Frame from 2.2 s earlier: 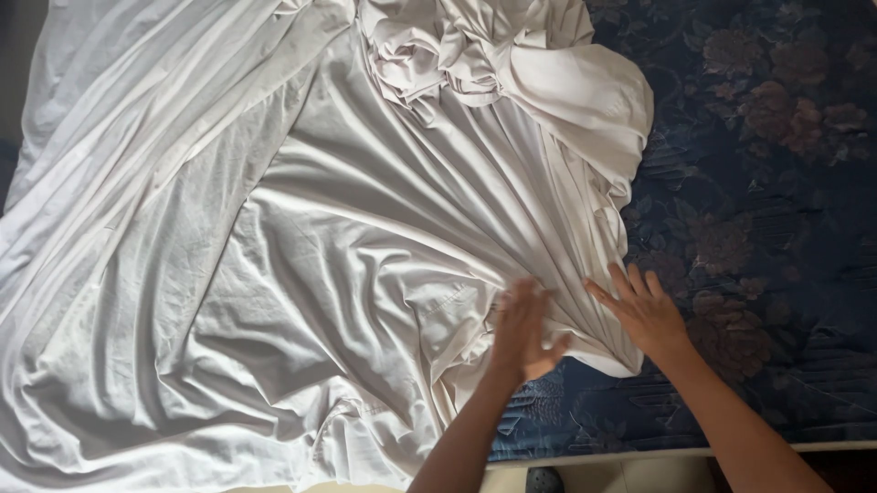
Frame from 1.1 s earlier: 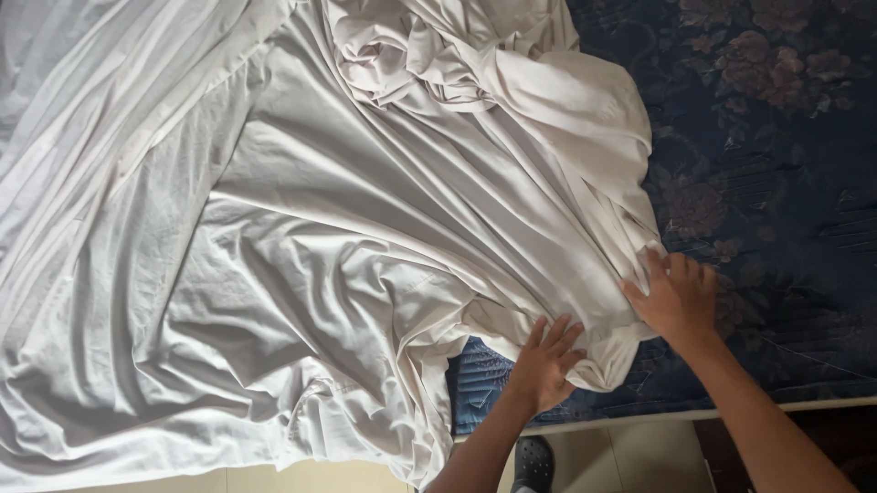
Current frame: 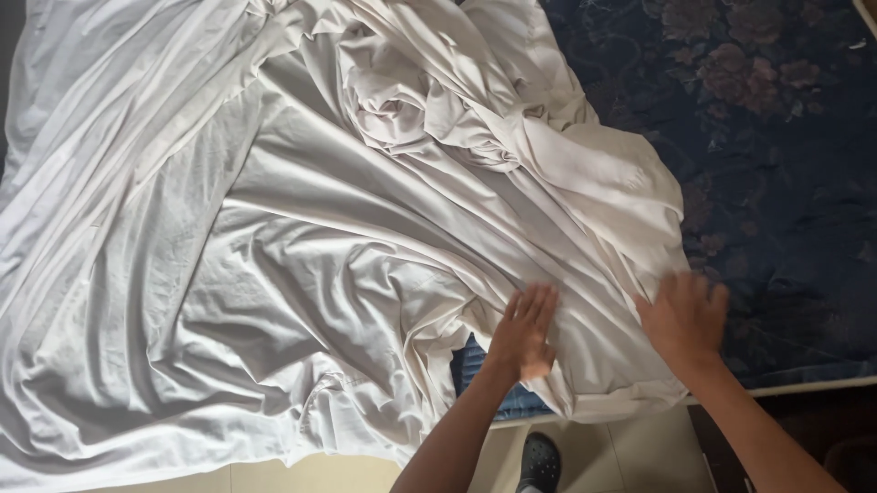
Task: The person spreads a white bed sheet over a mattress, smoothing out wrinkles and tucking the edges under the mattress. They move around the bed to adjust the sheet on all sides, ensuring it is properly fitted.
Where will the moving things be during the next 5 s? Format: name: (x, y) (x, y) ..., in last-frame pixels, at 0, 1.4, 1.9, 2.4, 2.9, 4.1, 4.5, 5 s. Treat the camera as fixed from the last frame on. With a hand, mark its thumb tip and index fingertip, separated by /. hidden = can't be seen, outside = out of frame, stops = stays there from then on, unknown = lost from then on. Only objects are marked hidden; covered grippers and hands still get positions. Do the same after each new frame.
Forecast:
white bed sheet: (329, 233) (455, 184) (489, 168) (463, 187) (496, 175) hidden (401, 216) (408, 239)
left hand: (551, 348)/(553, 287) (643, 257)/(661, 221) (651, 261)/(647, 255) (705, 286)/(691, 238) (719, 326)/(701, 266) (598, 332)/(597, 292) (525, 323)/(521, 305) (543, 367)/(545, 345)
right hand: (636, 301)/(667, 289) (802, 233)/(813, 230) (846, 208)/(861, 181) (704, 222)/(676, 197) (869, 270)/(874, 267) unknown

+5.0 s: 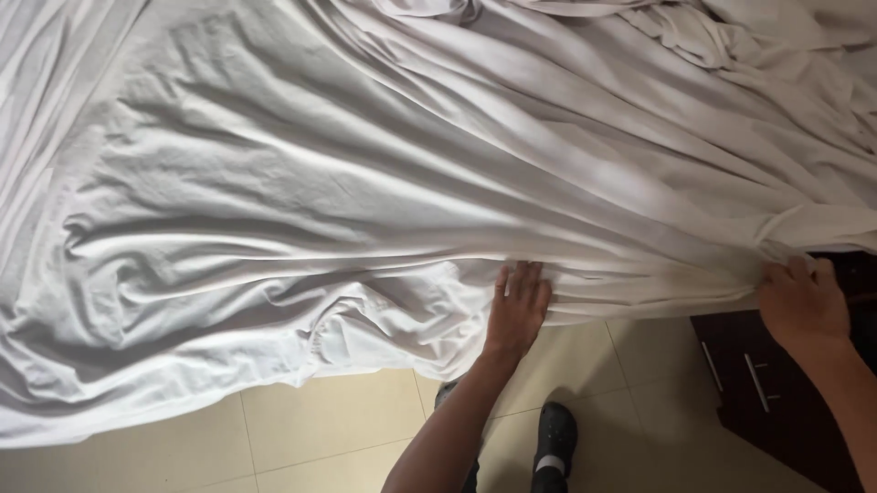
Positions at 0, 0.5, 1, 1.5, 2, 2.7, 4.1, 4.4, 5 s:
white bed sheet: (391, 171) (395, 176) (459, 167) (502, 147) (494, 128) (521, 118) (620, 139) (583, 146) (620, 145)
left hand: (536, 302)/(538, 280) (569, 329)/(559, 274) (657, 307)/(654, 248) (745, 304)/(765, 247) (764, 297)/(790, 237) (802, 227)/(795, 162) outside outside outside
right hand: (771, 297)/(768, 295) (744, 250)/(741, 234) (839, 260)/(825, 223) (851, 278)/(866, 230) outside outside outside outside outside

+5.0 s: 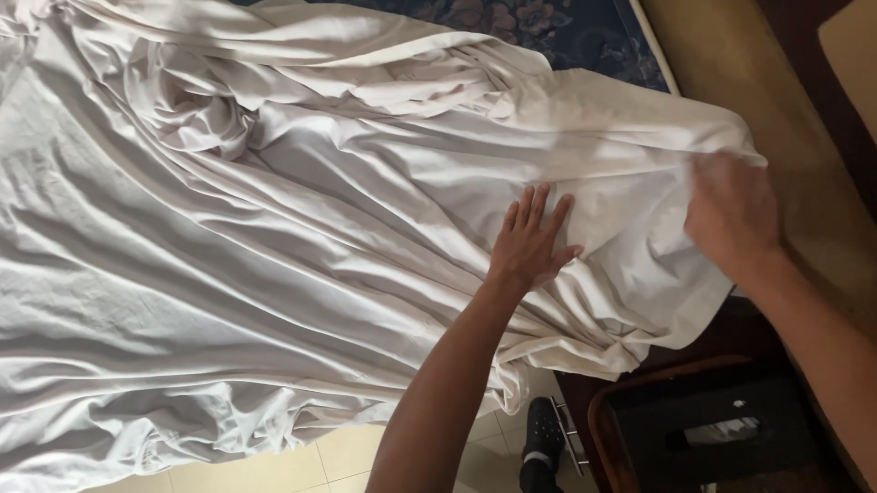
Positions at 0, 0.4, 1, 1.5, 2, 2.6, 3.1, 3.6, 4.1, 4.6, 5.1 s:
white bed sheet: (329, 219) (318, 206) (309, 193) (78, 216) stops
left hand: (581, 248)/(567, 194) (577, 278)/(555, 208) (503, 335)/(510, 249) (432, 365)/(458, 281) outside/(234, 455) outside outside outside outside outside outside
right hand: (710, 195)/(709, 163) (739, 239)/(735, 238) (751, 308)/(745, 300) (689, 414)/(687, 363) outside outside outside outside outside outside outside

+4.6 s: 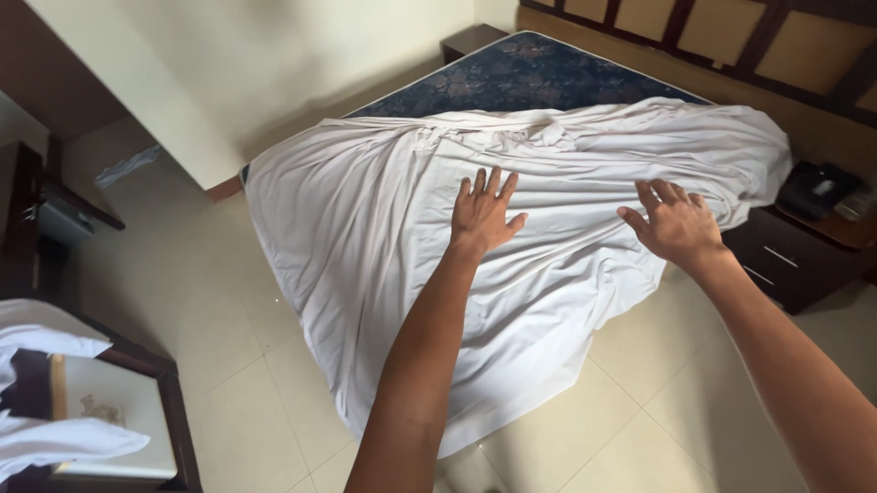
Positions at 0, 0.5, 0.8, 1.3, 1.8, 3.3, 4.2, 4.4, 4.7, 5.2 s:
left hand: (523, 215)/(512, 172) (471, 228)/(464, 189) (411, 220)/(407, 179) (299, 208)/(298, 162) (276, 184)/(278, 143) (257, 99)/(265, 71) (244, 48)/(250, 25) (239, 43)/(246, 21) (229, 39)/(237, 20) (229, 37)/(238, 21)
right hand: (622, 212)/(642, 179) (568, 234)/(587, 207) (522, 221)/(543, 196) (387, 200)/(415, 173) (349, 178)/(377, 155) (293, 109)/(321, 104) (273, 60)/(295, 66) (270, 50)/(289, 58) (259, 41)/(278, 48) (245, 45)/(256, 55)

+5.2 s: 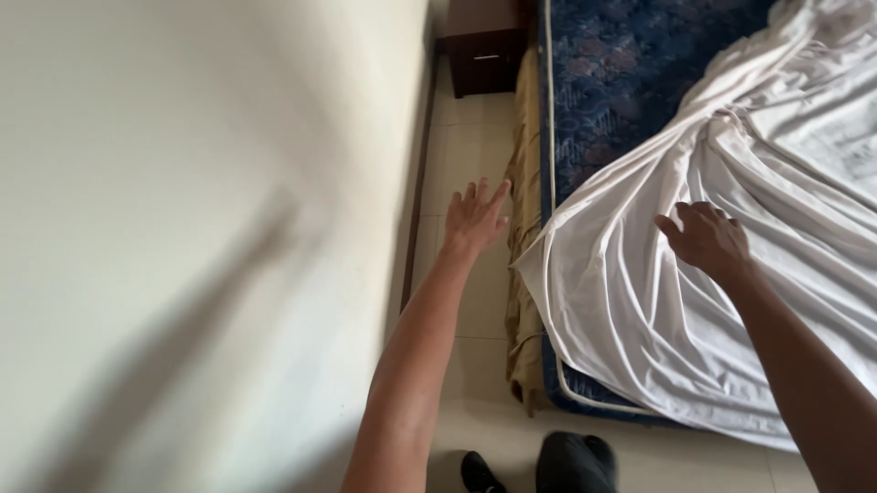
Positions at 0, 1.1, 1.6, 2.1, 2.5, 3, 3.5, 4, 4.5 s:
white bed sheet: (726, 233) (726, 233) (696, 366) (678, 353) (678, 349) (685, 331) (664, 336) (660, 336) (649, 315)
left hand: (504, 221)/(505, 180) (568, 283)/(599, 277) (582, 280)/(586, 276) (513, 339)/(514, 341) (504, 374)/(507, 380) (510, 371)/(515, 376) (529, 367)/(533, 362) (559, 352)/(572, 329) (561, 331)/(567, 313)
right hand: (658, 218)/(679, 223) (603, 330)/(632, 314) (601, 346)/(606, 343) (585, 370)/(588, 371) (584, 434)/(586, 412) (583, 430)/(590, 416) (567, 401)/(583, 376) (574, 382)/(585, 364) (583, 365)/(588, 346)

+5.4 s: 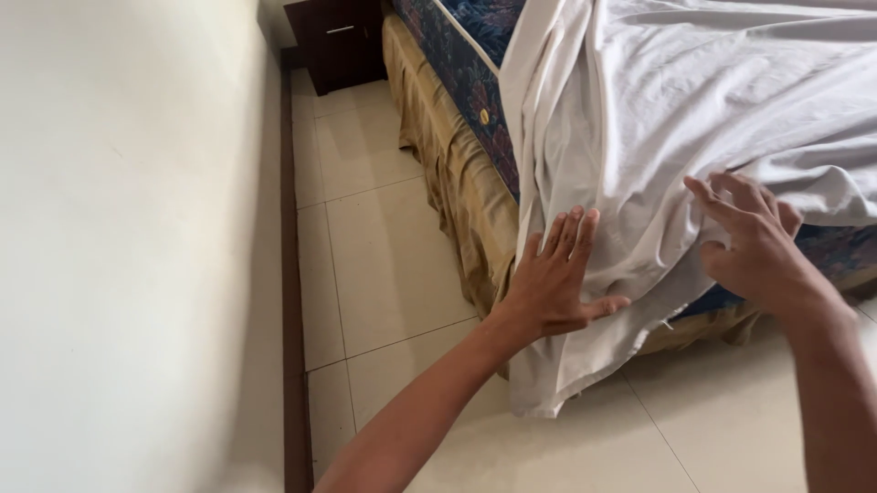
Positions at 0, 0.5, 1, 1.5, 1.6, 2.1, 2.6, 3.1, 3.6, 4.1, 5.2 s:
white bed sheet: (665, 144) (697, 140) (707, 166) (740, 151) (740, 151) (740, 151) (740, 143) (698, 156) (681, 153) (694, 162) (668, 178)
left hand: (617, 299)/(584, 211) (625, 258)/(621, 218) (702, 328)/(667, 287) (612, 250)/(628, 195) (603, 244)/(627, 191) (587, 185)/(624, 138) (584, 179)/(578, 180) (566, 245)/(561, 248) (567, 192)/(577, 181) (560, 179)/(556, 182) (540, 193)/(538, 193)
right hand: (694, 255)/(680, 184) (693, 223)/(681, 205) (754, 266)/(765, 269) (687, 219)/(720, 180) (689, 214)/(713, 181) (655, 192)/(688, 156) (660, 181)/(663, 182) (625, 233)/(647, 204) (591, 214)/(624, 193) (580, 204)/(582, 205) (564, 198)/(570, 203)

